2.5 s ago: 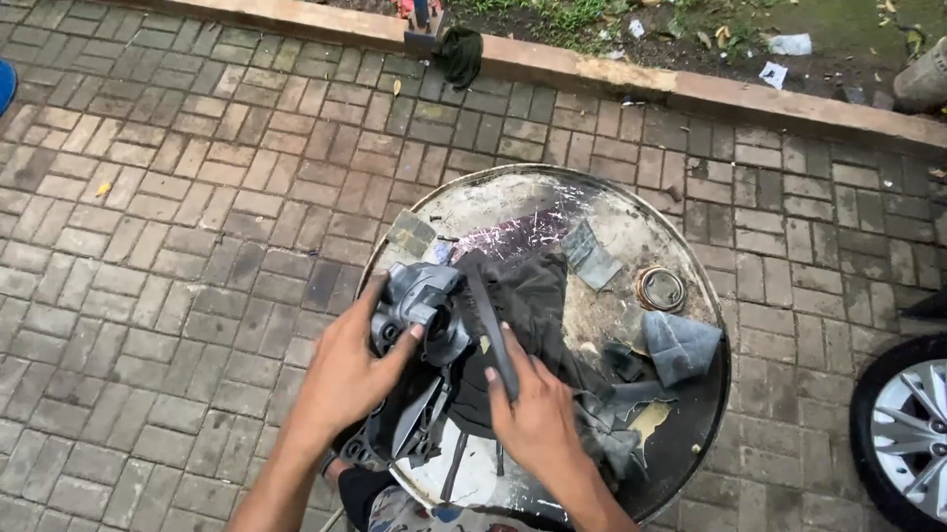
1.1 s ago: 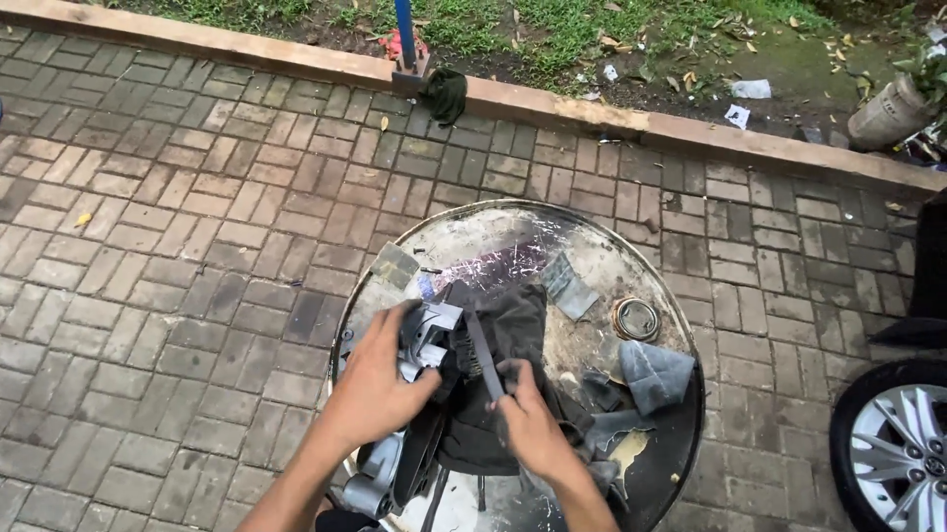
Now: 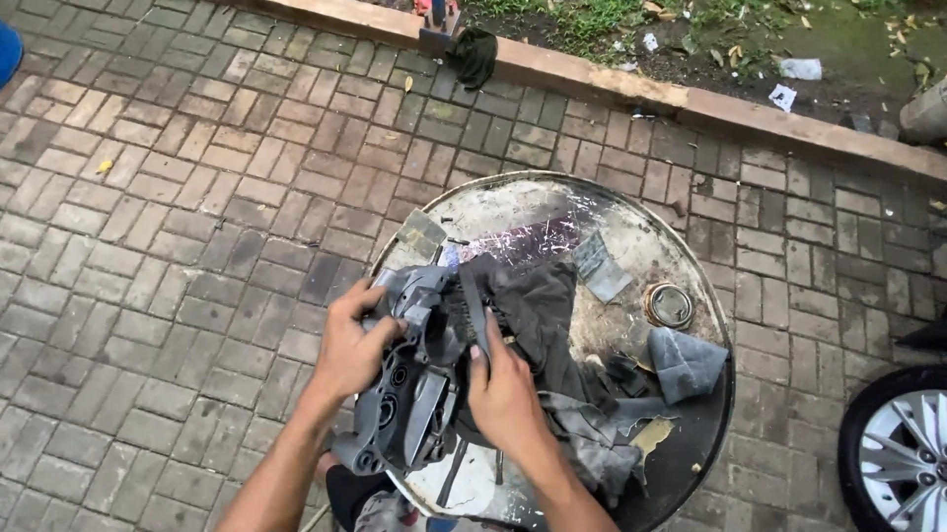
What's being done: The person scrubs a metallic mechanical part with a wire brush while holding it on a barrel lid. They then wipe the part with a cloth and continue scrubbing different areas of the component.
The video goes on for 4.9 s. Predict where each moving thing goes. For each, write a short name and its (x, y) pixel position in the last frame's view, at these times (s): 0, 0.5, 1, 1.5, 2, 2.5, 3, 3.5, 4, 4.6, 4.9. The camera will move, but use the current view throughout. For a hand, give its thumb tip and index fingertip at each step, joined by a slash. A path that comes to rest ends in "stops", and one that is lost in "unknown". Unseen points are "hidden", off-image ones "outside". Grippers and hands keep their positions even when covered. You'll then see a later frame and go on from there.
metal engine crankcase half: (410, 369) (402, 363) (412, 362) (417, 355) (419, 358) (423, 359) (436, 362) stops
dark wire brush: (476, 322) (466, 319) (511, 289) (493, 290) (496, 280) (528, 280) (567, 310) (512, 293) (523, 285) (524, 307) (563, 303)
left hand: (401, 322)/(387, 337) (386, 308)/(369, 316) (402, 313)/(387, 319) (424, 316)/(406, 317) (406, 312)/(397, 311) (425, 318)/(410, 316) (438, 325)/(424, 323) (445, 326)/(435, 318) (441, 326)/(423, 319) (444, 327)/(430, 320) (437, 324)/(424, 320)
right hand: (472, 352)/(491, 308) (472, 355)/(478, 302) (508, 330)/(509, 293) (491, 328)/(485, 289) (512, 330)/(512, 299) (526, 315)/(528, 288) (534, 321)/(536, 290) (504, 314)/(510, 289) (521, 308)/(521, 290) (534, 293)/(541, 267) (571, 319)/(580, 290)

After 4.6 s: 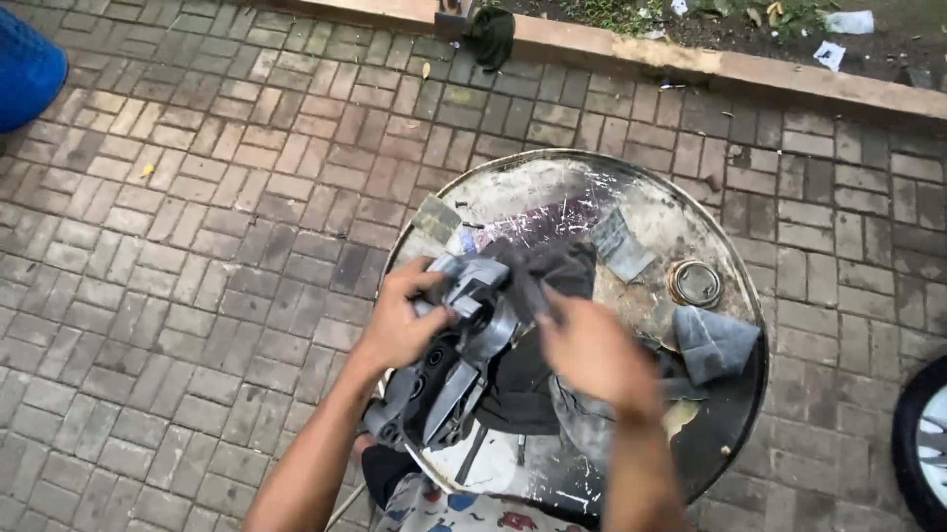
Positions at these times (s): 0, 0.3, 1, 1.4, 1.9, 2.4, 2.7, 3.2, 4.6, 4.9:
metal engine crankcase half: (444, 355) (449, 354) (449, 352) (454, 351) (451, 357) (455, 356) (454, 363) (460, 359) (477, 371) (478, 372)
dark wire brush: (534, 293) (573, 287) (539, 266) (545, 262) (571, 281) (539, 297) (568, 288) (544, 309) (538, 273) (546, 300)
left hand: (452, 315)/(438, 308) (446, 312)/(433, 309) (455, 314)/(441, 312) (459, 314)/(444, 311) (455, 312)/(441, 312) (464, 317)/(448, 314) (454, 316)/(439, 317) (465, 317)/(447, 316) (488, 339)/(462, 340) (490, 338)/(468, 334)
right hand: (543, 278)/(550, 252) (581, 304)/(590, 273) (517, 285)/(522, 269) (544, 280)/(548, 267) (584, 310)/(579, 288) (541, 293)/(543, 274) (584, 316)/(579, 292) (551, 349)/(544, 328) (534, 299)/(536, 283) (541, 295)/(542, 273)

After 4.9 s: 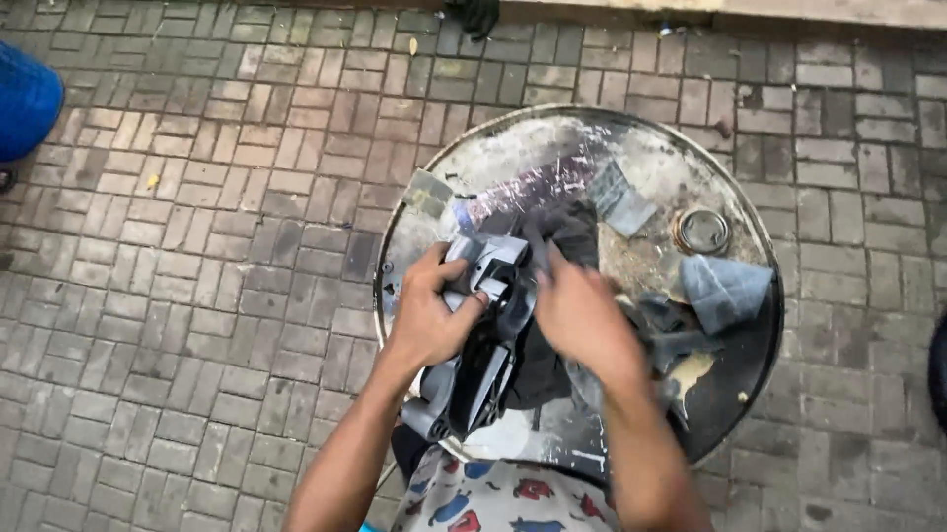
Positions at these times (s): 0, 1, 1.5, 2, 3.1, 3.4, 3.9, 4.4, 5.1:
dark wire brush: (539, 259) (543, 248) (552, 283) (549, 256) (537, 241) (539, 246) (549, 282) (552, 303) (547, 287)
left hand: (482, 302)/(459, 300) (495, 306)/(474, 303) (498, 292)/(476, 299) (507, 298)/(486, 298) (502, 297)/(508, 269) (505, 299)/(485, 300) (507, 292)/(486, 294) (511, 295)/(504, 286) (493, 306)/(484, 300)
right hand: (531, 254)/(533, 231) (542, 261)/(545, 233) (545, 286)/(549, 254) (545, 273)/(553, 242) (540, 266)/(546, 223) (531, 272)/(542, 239) (547, 302)/(557, 262) (548, 329)/(561, 283) (541, 309)/(548, 258)

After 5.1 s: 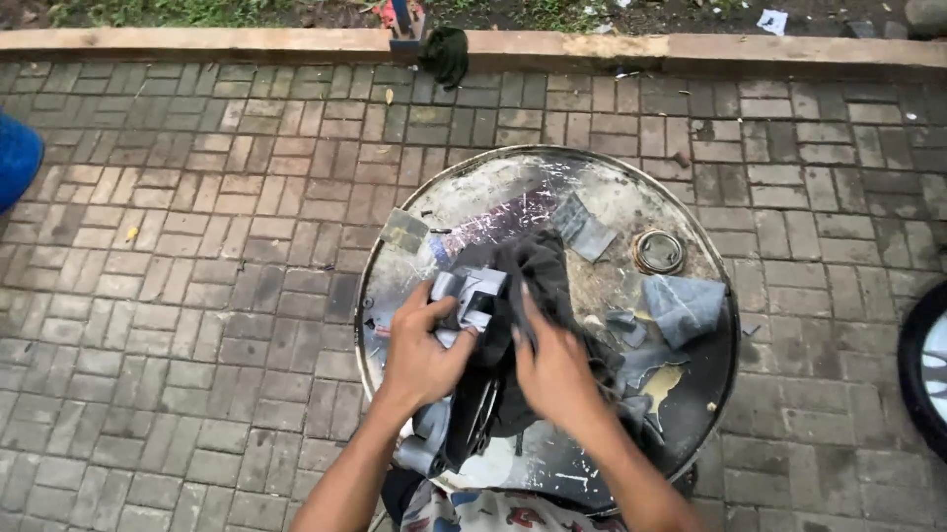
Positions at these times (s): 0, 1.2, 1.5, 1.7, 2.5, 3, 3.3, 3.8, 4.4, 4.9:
metal engine crankcase half: (459, 369) (478, 344) (478, 341) (488, 345) (483, 335) (481, 347) stops
dark wire brush: (519, 310) (635, 316) stops
small grey sanding stone: hidden (697, 398) (654, 379) (633, 355) (599, 344) (608, 346) (616, 378) (609, 390) (580, 383) (579, 383)
left hand: (471, 330)/(462, 326) (474, 292)/(504, 295) (496, 279)/(526, 280) (520, 287)/(524, 295) (564, 323)/(557, 281) (547, 427)/(565, 322) (551, 426)/(565, 361) (547, 430)/(562, 385) (547, 419)/(548, 356) (529, 425)/(527, 335)
right hand: (516, 332)/(521, 284) (699, 406)/(687, 390) (645, 370)/(641, 383) (596, 372)/(616, 349) (606, 362)/(613, 333) (603, 356)/(601, 330) (610, 386)/(605, 364) (600, 401)/(603, 397) (585, 394)/(564, 374) (592, 390)/(562, 390)

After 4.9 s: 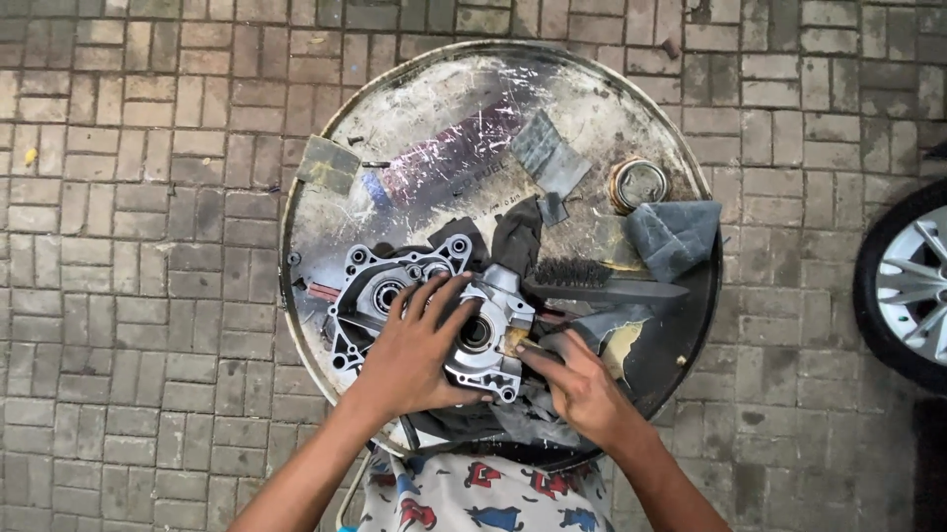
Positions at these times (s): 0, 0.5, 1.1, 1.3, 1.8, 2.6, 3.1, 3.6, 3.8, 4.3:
right hand: (552, 362)/(520, 362) (545, 356)/(501, 353) (545, 350)/(534, 327) (536, 356)/(531, 341) (539, 361)/(527, 359) (528, 346)/(522, 343) (515, 338)/(510, 335) (522, 350)/(520, 346) (528, 350)/(521, 350) (520, 346)/(512, 341)

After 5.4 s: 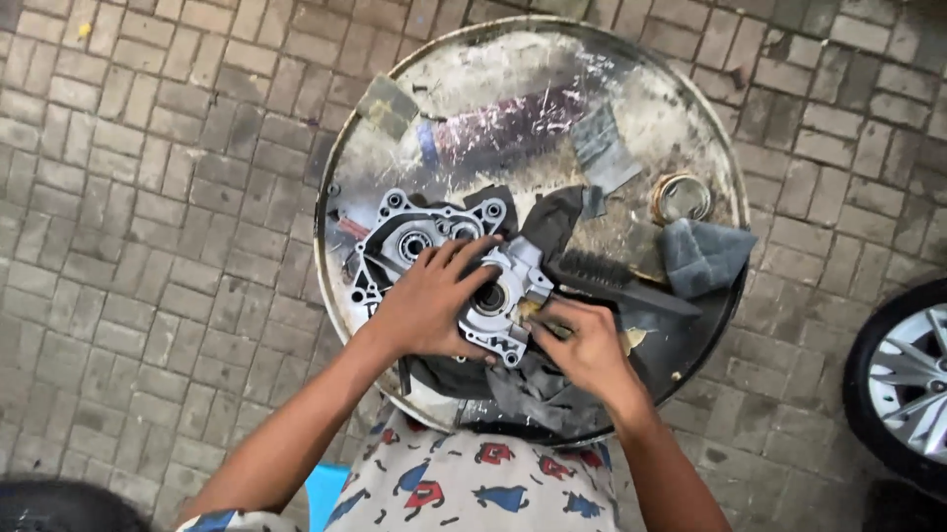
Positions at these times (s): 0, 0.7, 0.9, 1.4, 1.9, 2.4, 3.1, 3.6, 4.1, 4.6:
small grey sanding stone: (549, 324) (541, 317) (544, 325) (549, 326) (540, 319) (547, 322) (538, 318) (545, 323) (546, 326) (530, 308)

